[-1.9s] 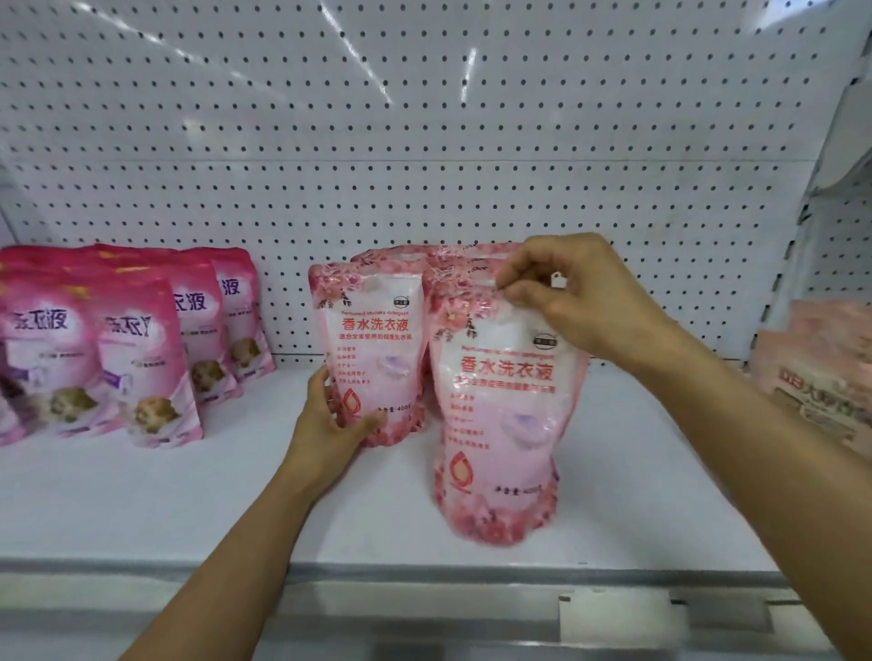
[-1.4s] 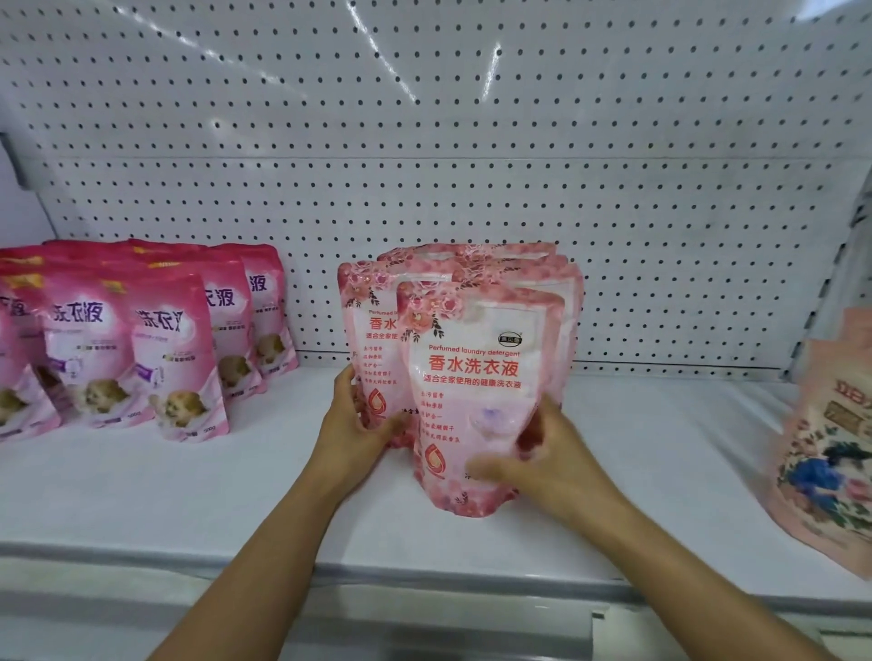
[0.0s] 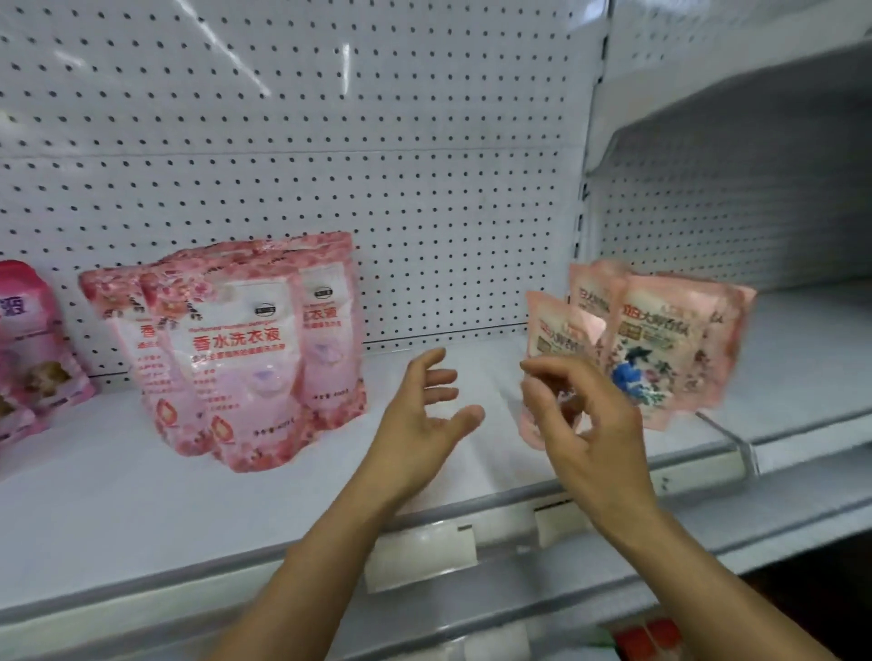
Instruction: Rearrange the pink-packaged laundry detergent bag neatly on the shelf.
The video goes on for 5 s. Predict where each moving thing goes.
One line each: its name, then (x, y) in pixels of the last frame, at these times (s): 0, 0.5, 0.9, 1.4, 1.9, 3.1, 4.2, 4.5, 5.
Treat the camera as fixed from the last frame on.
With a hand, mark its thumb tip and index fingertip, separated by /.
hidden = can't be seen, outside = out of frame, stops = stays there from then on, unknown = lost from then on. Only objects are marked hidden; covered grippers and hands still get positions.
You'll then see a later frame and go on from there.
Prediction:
small peach detergent pouch: (561, 361) (542, 374) (474, 344) (476, 339) (477, 333) (449, 309) (454, 260) stops
small peach detergent pouch: (594, 293) (594, 293) (594, 293) (594, 293) (594, 293) (550, 274) (548, 283) (549, 282) (554, 239)
small peach detergent pouch: hidden hidden (596, 326) (596, 326) (596, 326) (596, 326) (601, 294) (589, 276) (540, 322)
left hand: (482, 404)/(450, 347) (524, 375)/(526, 359) (462, 345)/(465, 332) (465, 338)/(468, 325) (469, 328)/(471, 319) (439, 305)/(440, 297) (512, 265)/(511, 240) (511, 250)/(505, 232) (518, 287)/(524, 285)
right hand: (526, 379)/(523, 367) (593, 371)/(600, 344) (604, 292)/(588, 251) (536, 308)/(514, 288) (609, 387)/(599, 377) (548, 284)/(541, 284) (627, 256)/(627, 255) (615, 221)/(611, 230) (612, 247)/(628, 236)

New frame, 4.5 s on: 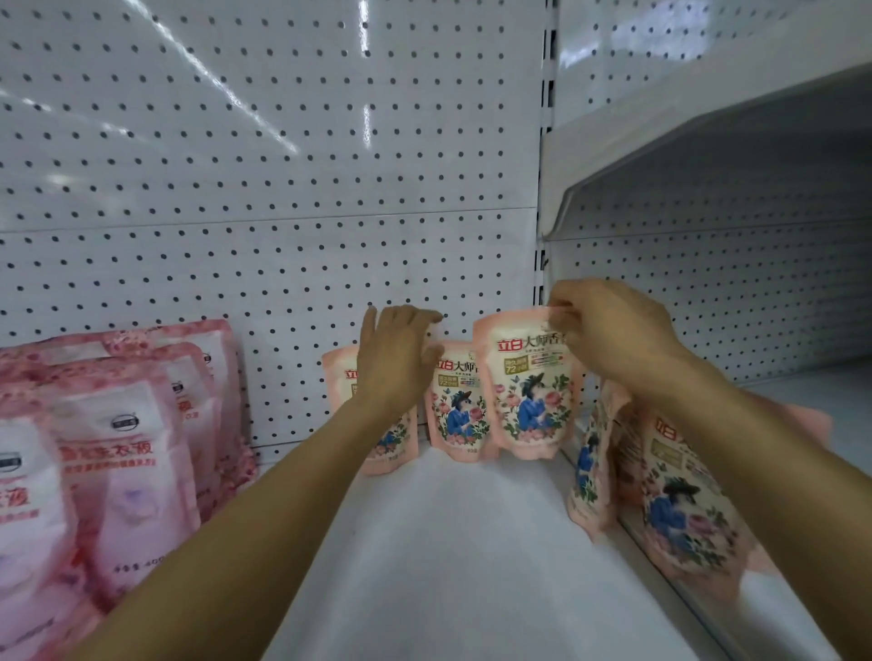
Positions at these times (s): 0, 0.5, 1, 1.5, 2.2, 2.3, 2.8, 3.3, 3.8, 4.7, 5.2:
small peach detergent pouch: (459, 402) (408, 373) (408, 373) (408, 373) (408, 373) (408, 373) (408, 373) hidden hidden hidden hidden
small peach detergent pouch: (529, 384) (458, 452) (375, 456) (374, 449) (378, 423) (378, 421) (380, 416) (377, 367) stops
small peach detergent pouch: (595, 463) (595, 463) (597, 463) (516, 432) (477, 407) (476, 404) (472, 404) (487, 404) stops
small peach detergent pouch: (688, 504) (688, 504) (688, 504) (688, 504) (688, 504) (688, 504) (688, 504) (688, 504) (676, 501) (374, 461) (372, 464)
small peach detergent pouch: (729, 409) (729, 409) (729, 409) (729, 409) (729, 409) (729, 409) (729, 409) (729, 409) (736, 452) (506, 517) (506, 517)
small peach detergent pouch: hidden hidden hidden (601, 416) (601, 416) (601, 416) (601, 416) (601, 416) (601, 416) (601, 416) (559, 486)
left hand: (441, 337)/(437, 313) (433, 396)/(444, 392) (360, 412)/(363, 409) (383, 488)/(376, 453) (378, 475)/(365, 441) (376, 470)/(362, 437) (386, 463)/(361, 435) (526, 470)/(498, 422) (646, 504)/(638, 476) (376, 484)/(368, 459) (376, 482)/(369, 460)
right hand: (563, 308)/(558, 322) (559, 345)/(585, 327) (602, 389)/(614, 372) (508, 374)/(518, 377) (485, 437)/(503, 419) (483, 434)/(501, 415) (483, 439)/(497, 415) (555, 464)/(542, 448) (737, 485)/(742, 471) (585, 432)/(573, 438) (543, 504)/(513, 503)

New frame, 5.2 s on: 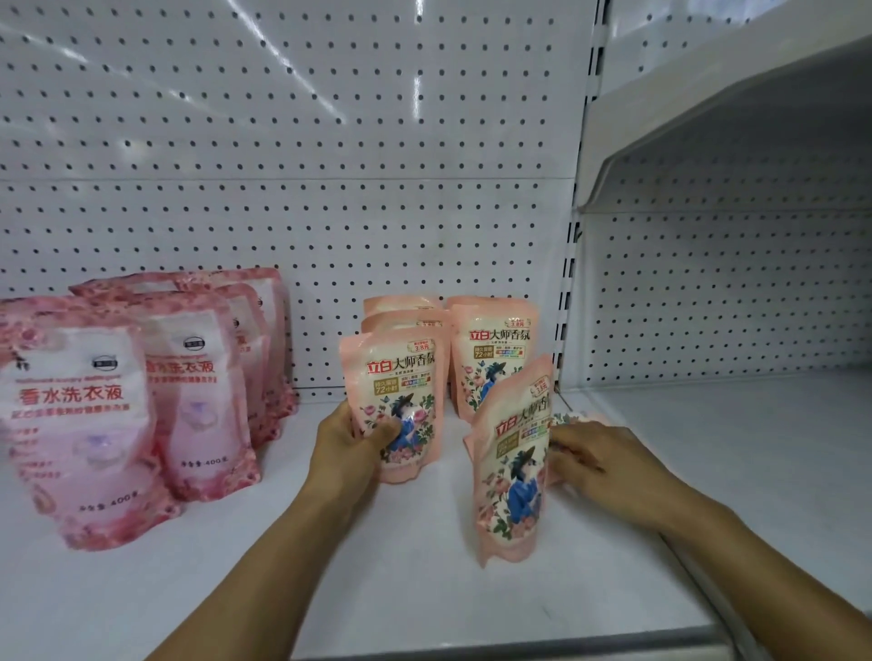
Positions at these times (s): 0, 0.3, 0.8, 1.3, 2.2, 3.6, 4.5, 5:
small peach detergent pouch: (396, 402) (395, 402) (402, 395) (409, 382) (405, 381) (377, 414) hidden hidden
small peach detergent pouch: (512, 463) (512, 463) (510, 397) (500, 384) hidden (521, 404) hidden hidden
small peach detergent pouch: (565, 436) (614, 461) (692, 473) (692, 473) (502, 389) (453, 428) hidden hidden
left hand: (399, 421)/(395, 402) (404, 429)/(397, 407) (408, 445)/(396, 410) (412, 428)/(390, 399) (401, 422)/(381, 393) (249, 647)/(250, 581) unknown
right hand: (549, 453)/(521, 450) (603, 473)/(610, 464) (507, 443)/(508, 422) (531, 440)/(526, 398) (512, 370)/(513, 352) (320, 617)/(315, 570) outside outside

